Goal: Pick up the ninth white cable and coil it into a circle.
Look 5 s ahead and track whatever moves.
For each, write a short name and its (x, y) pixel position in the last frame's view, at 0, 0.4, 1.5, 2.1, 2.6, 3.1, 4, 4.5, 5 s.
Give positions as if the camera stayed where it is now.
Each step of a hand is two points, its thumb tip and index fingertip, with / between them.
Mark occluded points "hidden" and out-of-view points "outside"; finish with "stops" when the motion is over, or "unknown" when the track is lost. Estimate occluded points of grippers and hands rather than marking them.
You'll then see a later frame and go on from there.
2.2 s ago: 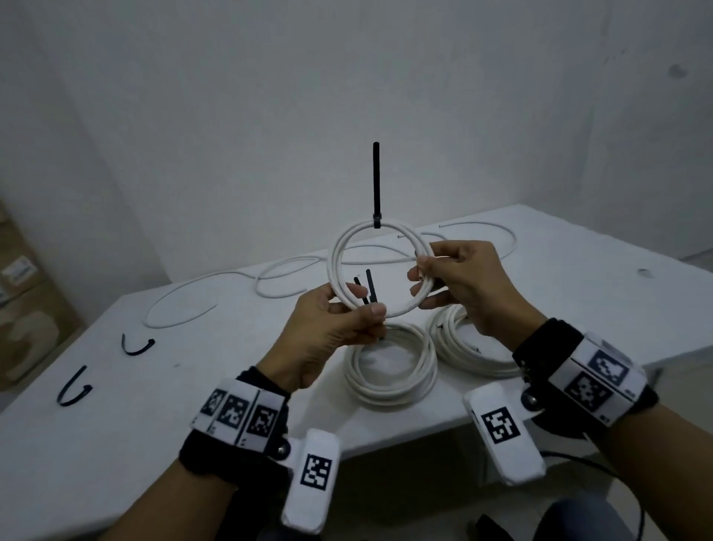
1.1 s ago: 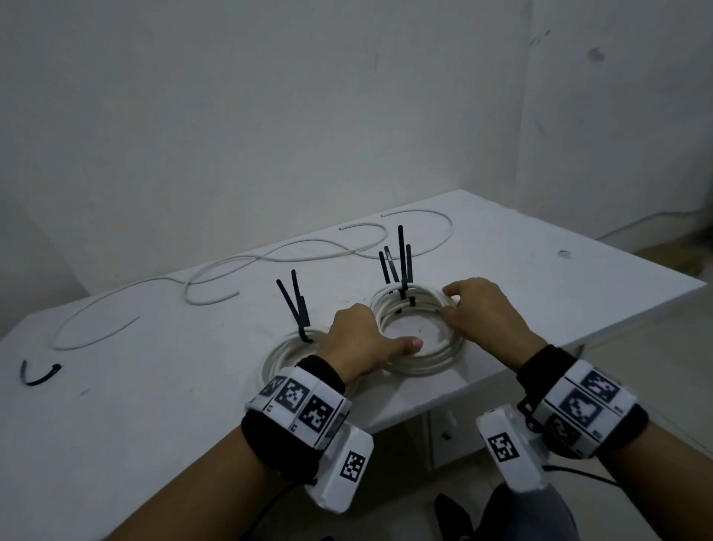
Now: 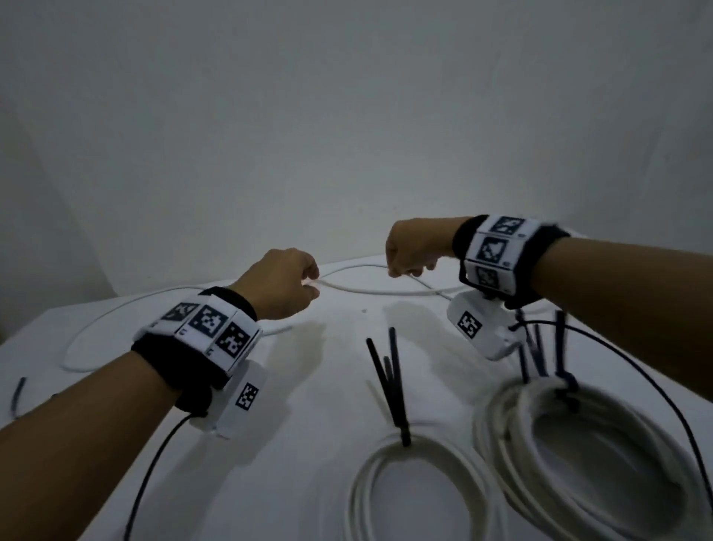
white cable: (356, 291) (356, 291) (372, 181) (400, 211) (334, 267) (259, 337) (267, 382) (252, 402) (271, 390)
left hand: (319, 285)/(316, 273) (304, 312)/(300, 299) (350, 265)/(317, 200) (265, 51)/(234, 98) (139, 213)/(148, 278) (61, 267)/(88, 344) (121, 358)/(135, 391) (120, 365)/(116, 383) (125, 386)/(148, 386)
right hand: (388, 272)/(401, 271) (403, 304)/(415, 293) (420, 150)/(418, 157) (558, 46)/(599, 90) (521, 111)/(548, 180) (354, 292)/(336, 287) (256, 314)/(251, 350) (210, 384)/(244, 392) (240, 343)/(255, 371)

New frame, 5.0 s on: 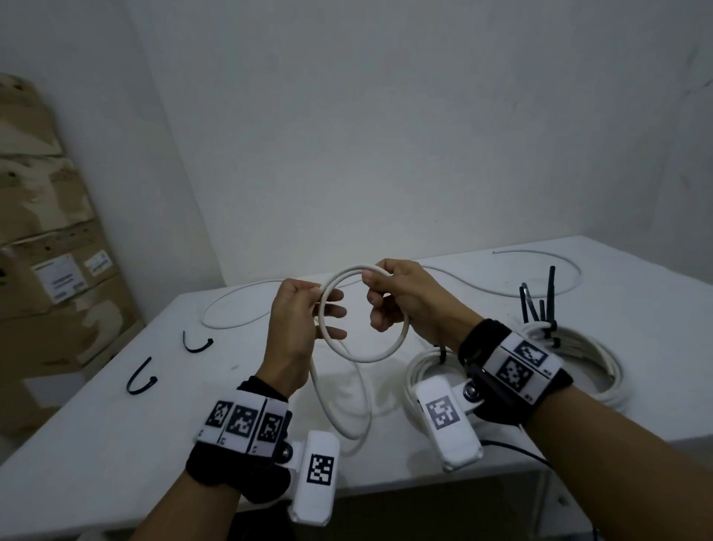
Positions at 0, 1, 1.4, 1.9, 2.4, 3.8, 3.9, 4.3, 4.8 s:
white cable: (362, 316) (312, 332) (318, 330) (342, 329) (343, 329) (294, 300) (305, 303) (313, 319) (320, 320)
left hand: (312, 288)/(321, 289) (261, 296)/(258, 310) (276, 286)/(274, 301) (314, 281)/(313, 298) (335, 282)/(332, 291) (247, 266)/(255, 274) (260, 272)/(266, 282) (274, 286)/(285, 293) (283, 289)/(291, 297)
right hand: (362, 271)/(370, 283) (357, 343)/(354, 313) (366, 319)/(345, 299) (367, 281)/(358, 304) (365, 281)/(364, 309) (335, 357)/(352, 350) (351, 339)/(359, 336) (341, 333)/(339, 319) (350, 320)/(341, 323)

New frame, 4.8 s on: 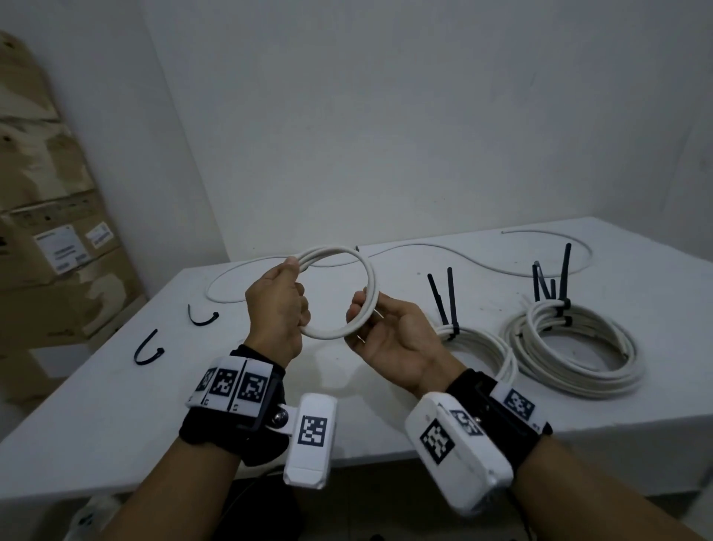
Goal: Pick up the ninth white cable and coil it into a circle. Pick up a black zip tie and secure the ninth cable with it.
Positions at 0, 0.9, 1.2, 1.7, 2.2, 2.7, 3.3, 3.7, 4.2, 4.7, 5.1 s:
white cable: (332, 292) (321, 337) (288, 341) (191, 355) (145, 346) (209, 327) (421, 297) (453, 284) (459, 293) (459, 294) (462, 278)
black zip tie: (202, 320) (202, 320) (202, 320) (202, 320) (210, 315) (246, 259) (421, 312) (478, 269) (477, 228) (503, 241) (490, 251)
left hand: (294, 260)/(303, 269) (319, 276)/(313, 290) (254, 285)/(265, 295) (154, 306)/(135, 322) (121, 303)/(102, 314) (191, 281)/(170, 293) (416, 237)/(407, 245) (458, 228)/(453, 239) (461, 228)/(464, 229) (470, 239)/(467, 249) (459, 245)/(458, 251)
right hand: (364, 293)/(355, 295) (312, 276)/(315, 295) (290, 277)/(284, 303) (200, 292)/(201, 321) (214, 314)/(209, 307) (250, 260)/(251, 266) (453, 335)/(443, 343) (488, 284)/(479, 290) (506, 259)/(492, 260) (507, 228)/(504, 215) (493, 241)/(483, 229)

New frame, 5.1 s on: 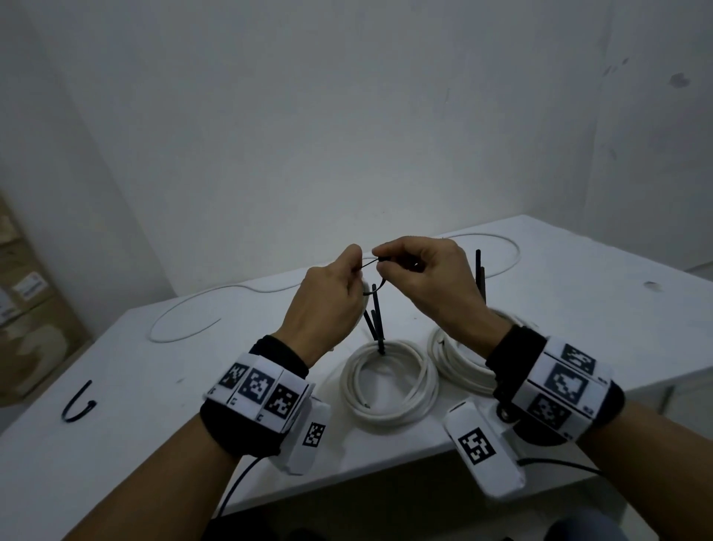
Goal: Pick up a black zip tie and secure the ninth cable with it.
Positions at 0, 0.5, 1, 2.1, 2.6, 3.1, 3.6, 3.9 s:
white cable: (363, 299) (372, 301) (359, 338) (399, 346) (369, 315) (371, 309) (387, 349) (387, 367)
black zip tie: (379, 272) (383, 287) (379, 279) (393, 263) (330, 232) (318, 236) (353, 296) (362, 310)
left hand: (357, 268)/(356, 274) (362, 277)/(369, 279) (386, 272)/(390, 270) (396, 284)/(383, 295) (341, 258)/(336, 266) (338, 260)/(346, 269) (351, 326)/(349, 325) (356, 338)/(353, 336)
right hand: (383, 262)/(373, 252) (380, 273)/(368, 264) (377, 254)/(380, 260) (382, 206)/(392, 220) (401, 274)/(389, 277) (400, 270)/(389, 262) (412, 322)/(419, 332) (417, 347)/(432, 351)

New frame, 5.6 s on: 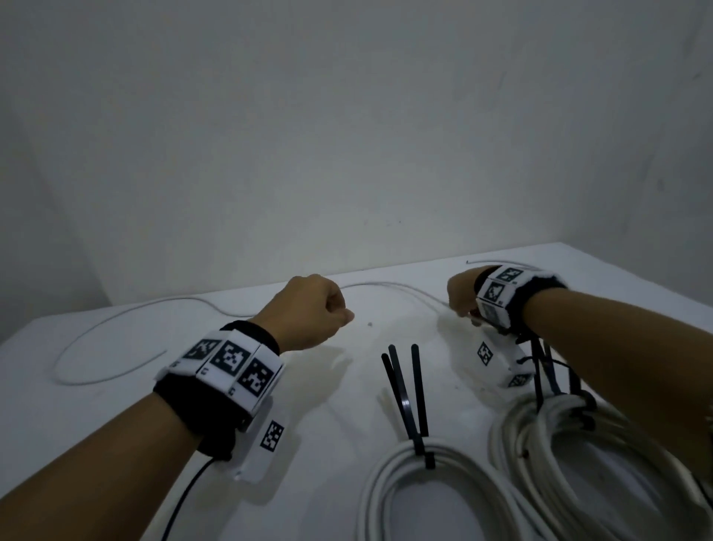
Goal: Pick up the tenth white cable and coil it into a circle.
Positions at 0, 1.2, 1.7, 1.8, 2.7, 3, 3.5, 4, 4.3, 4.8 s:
white cable: (362, 284) (471, 121) (497, 181) (481, 192) (352, 304) (311, 333) (353, 411) (324, 399) (308, 406) (223, 355)
left hand: (352, 307)/(342, 310) (428, 180)/(397, 138) (376, 153)/(390, 227) (425, 165)/(414, 235) (263, 234)/(305, 282) (258, 239)/(278, 287) (291, 273)/(314, 335) (262, 281)/(268, 321) (254, 296)/(229, 332) (142, 275)/(99, 295)
right hand: (459, 307)/(457, 306) (522, 140)/(582, 174) (598, 129)/(613, 170) (537, 184)/(510, 223) (317, 338)/(326, 354) (265, 378)/(336, 391) (300, 302)/(320, 320) (309, 280)/(344, 284) (276, 301)/(326, 313) outside

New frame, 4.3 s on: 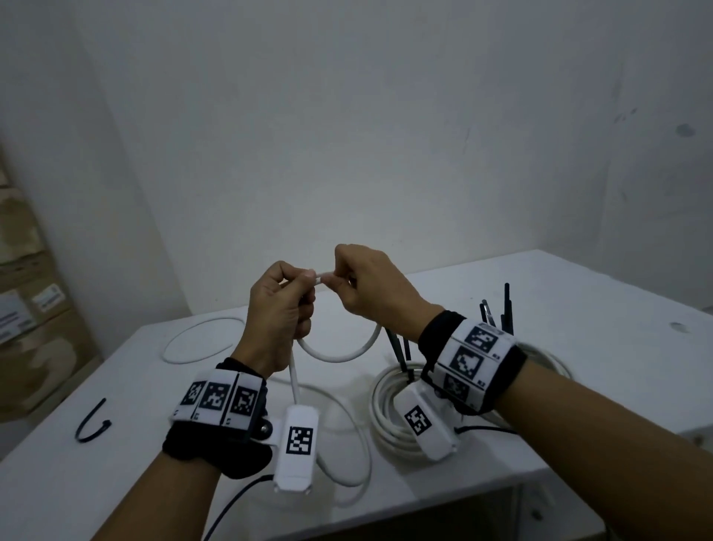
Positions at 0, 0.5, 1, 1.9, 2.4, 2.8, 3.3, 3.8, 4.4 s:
white cable: (338, 323) (291, 311) (302, 349) (367, 344) (380, 336) (366, 321) (324, 263) (311, 289) (337, 316)
left hand: (311, 272)/(303, 284) (260, 266)/(249, 272) (266, 305)/(261, 303) (358, 294)/(355, 308) (365, 286)/(354, 284) (349, 264)/(361, 289) (281, 225)/(293, 247) (264, 255)/(277, 274) (294, 277)/(302, 296)
right hand: (321, 273)/(344, 276) (321, 386)/(364, 406) (365, 348)/(357, 320) (386, 279)/(373, 290) (376, 272)/(372, 277) (353, 255)/(352, 260) (354, 325)/(339, 352) (346, 323)/(339, 318) (418, 293)/(415, 285)

